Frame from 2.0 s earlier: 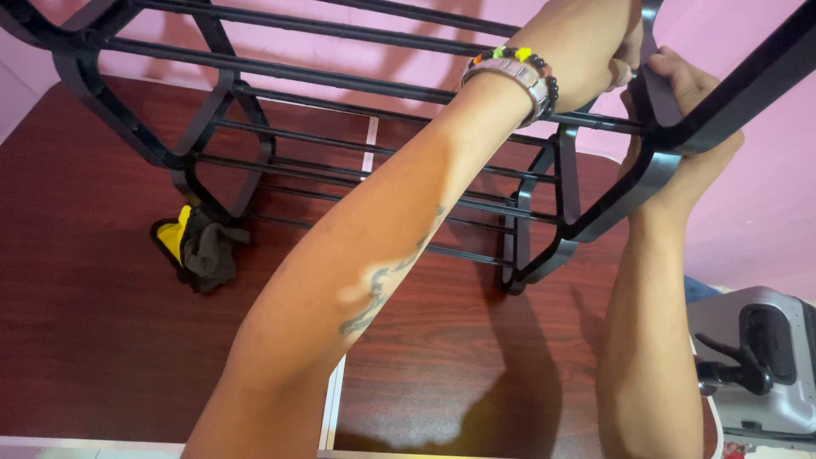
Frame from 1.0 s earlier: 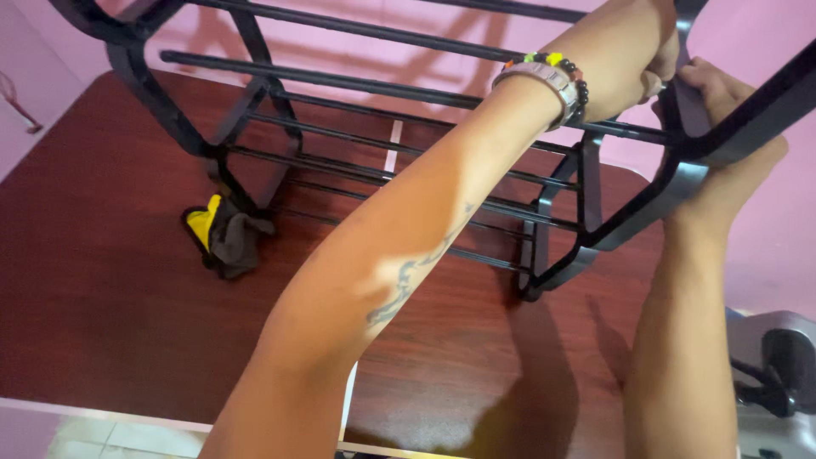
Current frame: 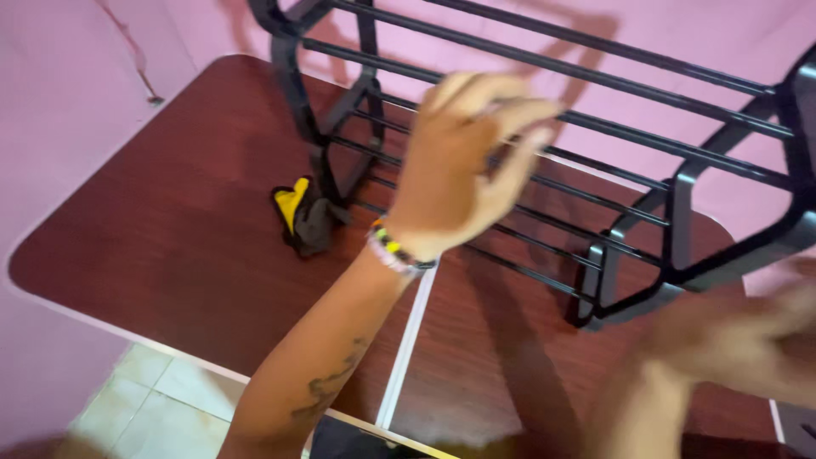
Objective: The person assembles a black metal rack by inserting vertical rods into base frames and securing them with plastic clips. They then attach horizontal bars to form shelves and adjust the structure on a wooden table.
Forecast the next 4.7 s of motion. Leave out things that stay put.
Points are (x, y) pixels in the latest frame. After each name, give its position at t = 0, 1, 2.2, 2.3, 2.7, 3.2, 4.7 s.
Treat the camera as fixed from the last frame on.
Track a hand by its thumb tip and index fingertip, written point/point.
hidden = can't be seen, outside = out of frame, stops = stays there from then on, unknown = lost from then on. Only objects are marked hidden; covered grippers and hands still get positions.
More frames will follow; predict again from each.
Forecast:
black metal shoe rack: (529, 143) (461, 103) (457, 89) (456, 90) (461, 95) (473, 95) (503, 38)
left hand: (539, 129)/(547, 109) (305, 53)/(297, 50) (313, 48)/(301, 22) (315, 48)/(305, 22) (313, 51)/(301, 26) (333, 67)/(303, 16) outside

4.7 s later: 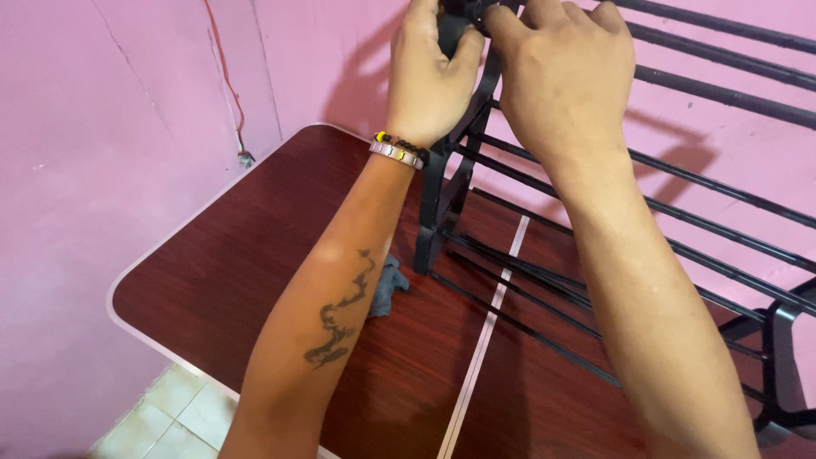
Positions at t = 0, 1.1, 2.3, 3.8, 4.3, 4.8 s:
black metal shoe rack: (631, 166) (637, 173) (614, 193) (619, 199) (612, 192) (613, 191)
left hand: (474, 26)/outside (471, 38)/outside (451, 160)/(444, 130) (460, 172)/(459, 136) (478, 176)/(476, 126) (479, 178)/(477, 142)
right hand: (526, 45)/(503, 36) (517, 39)/(508, 23) (479, 162)/(476, 143) (503, 186)/(523, 153) (499, 150)/(509, 145) (504, 152)/(513, 145)

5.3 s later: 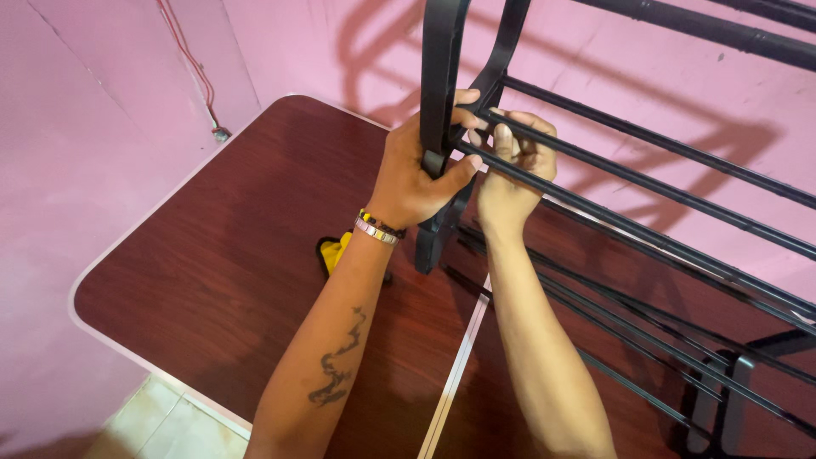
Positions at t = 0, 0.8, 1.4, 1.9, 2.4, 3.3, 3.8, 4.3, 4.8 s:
black metal shoe rack: (618, 172) (614, 170) (601, 205) (597, 205) (594, 199) (595, 202) (603, 204) stops
left hand: (478, 159)/(473, 114) (475, 161)/(474, 124) (439, 224)/(432, 181) (436, 225)/(433, 201) (441, 224)/(440, 204) (447, 237)/(440, 198) (448, 229)/(453, 194) (449, 233)/(456, 195) (455, 229)/(451, 198)
right hand: (502, 127)/(511, 117) (498, 124)/(507, 115) (467, 236)/(482, 222) (451, 226)/(459, 223) (446, 224)/(459, 225) (495, 253)/(503, 238) (516, 221)/(522, 214) (512, 217)/(518, 211) (478, 233)/(493, 213)

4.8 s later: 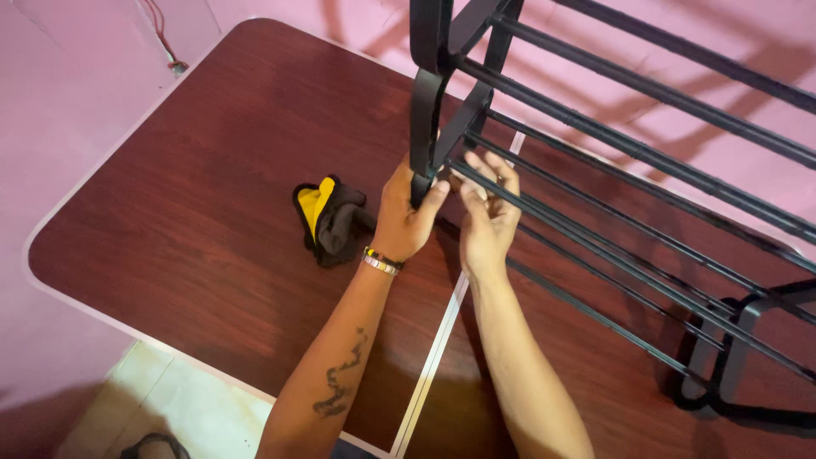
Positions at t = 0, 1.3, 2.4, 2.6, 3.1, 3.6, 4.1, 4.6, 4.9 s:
black metal shoe rack: (612, 140) (614, 134) (617, 180) (618, 179) (616, 182) (625, 185) (621, 181) (657, 177) (657, 177)
left hand: (444, 180)/(437, 143) (439, 169)/(435, 140) (467, 117)/(459, 94) (470, 118)/(471, 97) (473, 120)/(479, 95) (477, 115)/(486, 93) (436, 113)/(433, 113) (586, 304)/(587, 292) outside
right hand: (469, 182)/(485, 157) (459, 179)/(462, 170) (517, 135)/(524, 121) (517, 132)/(521, 119) (512, 134)/(516, 121) (507, 128)/(511, 116) (507, 141)/(527, 116) (603, 309)/(604, 292) outside

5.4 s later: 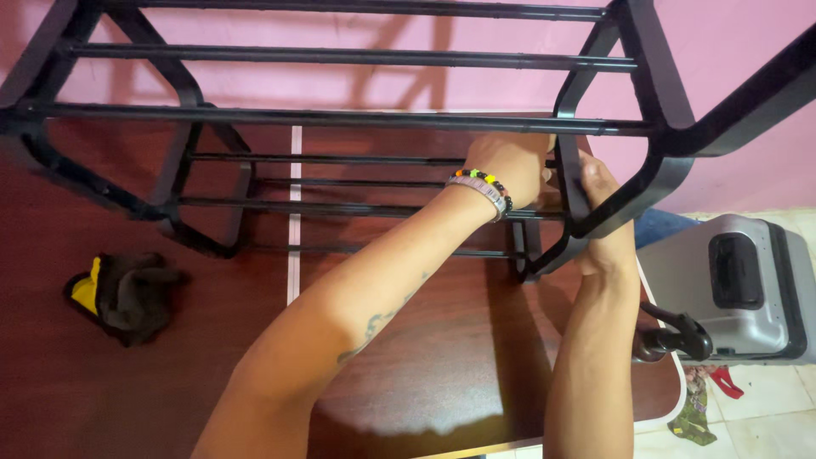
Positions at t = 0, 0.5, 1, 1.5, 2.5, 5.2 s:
left hand: (543, 175)/(541, 162) (552, 169)/(546, 160) (550, 170)/(541, 181) (546, 176)/(540, 175) (549, 166)/(537, 167) unknown
right hand: (590, 167)/(566, 152) (579, 168)/(560, 159) (578, 167)/(556, 161) (578, 166)/(557, 154) (575, 160)/(554, 164) unknown

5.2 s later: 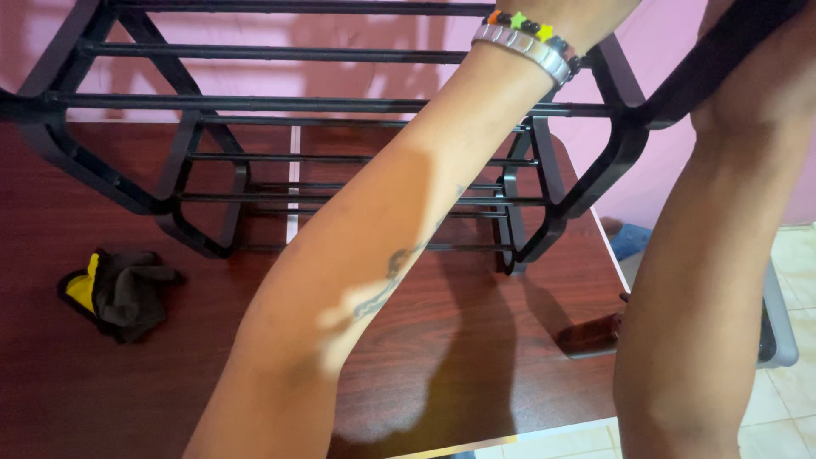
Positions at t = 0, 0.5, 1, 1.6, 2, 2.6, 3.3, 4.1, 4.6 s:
black metal shoe rack: hidden hidden (345, 117) (338, 81) (342, 99) (344, 89) (344, 98) (331, 93) (336, 85)

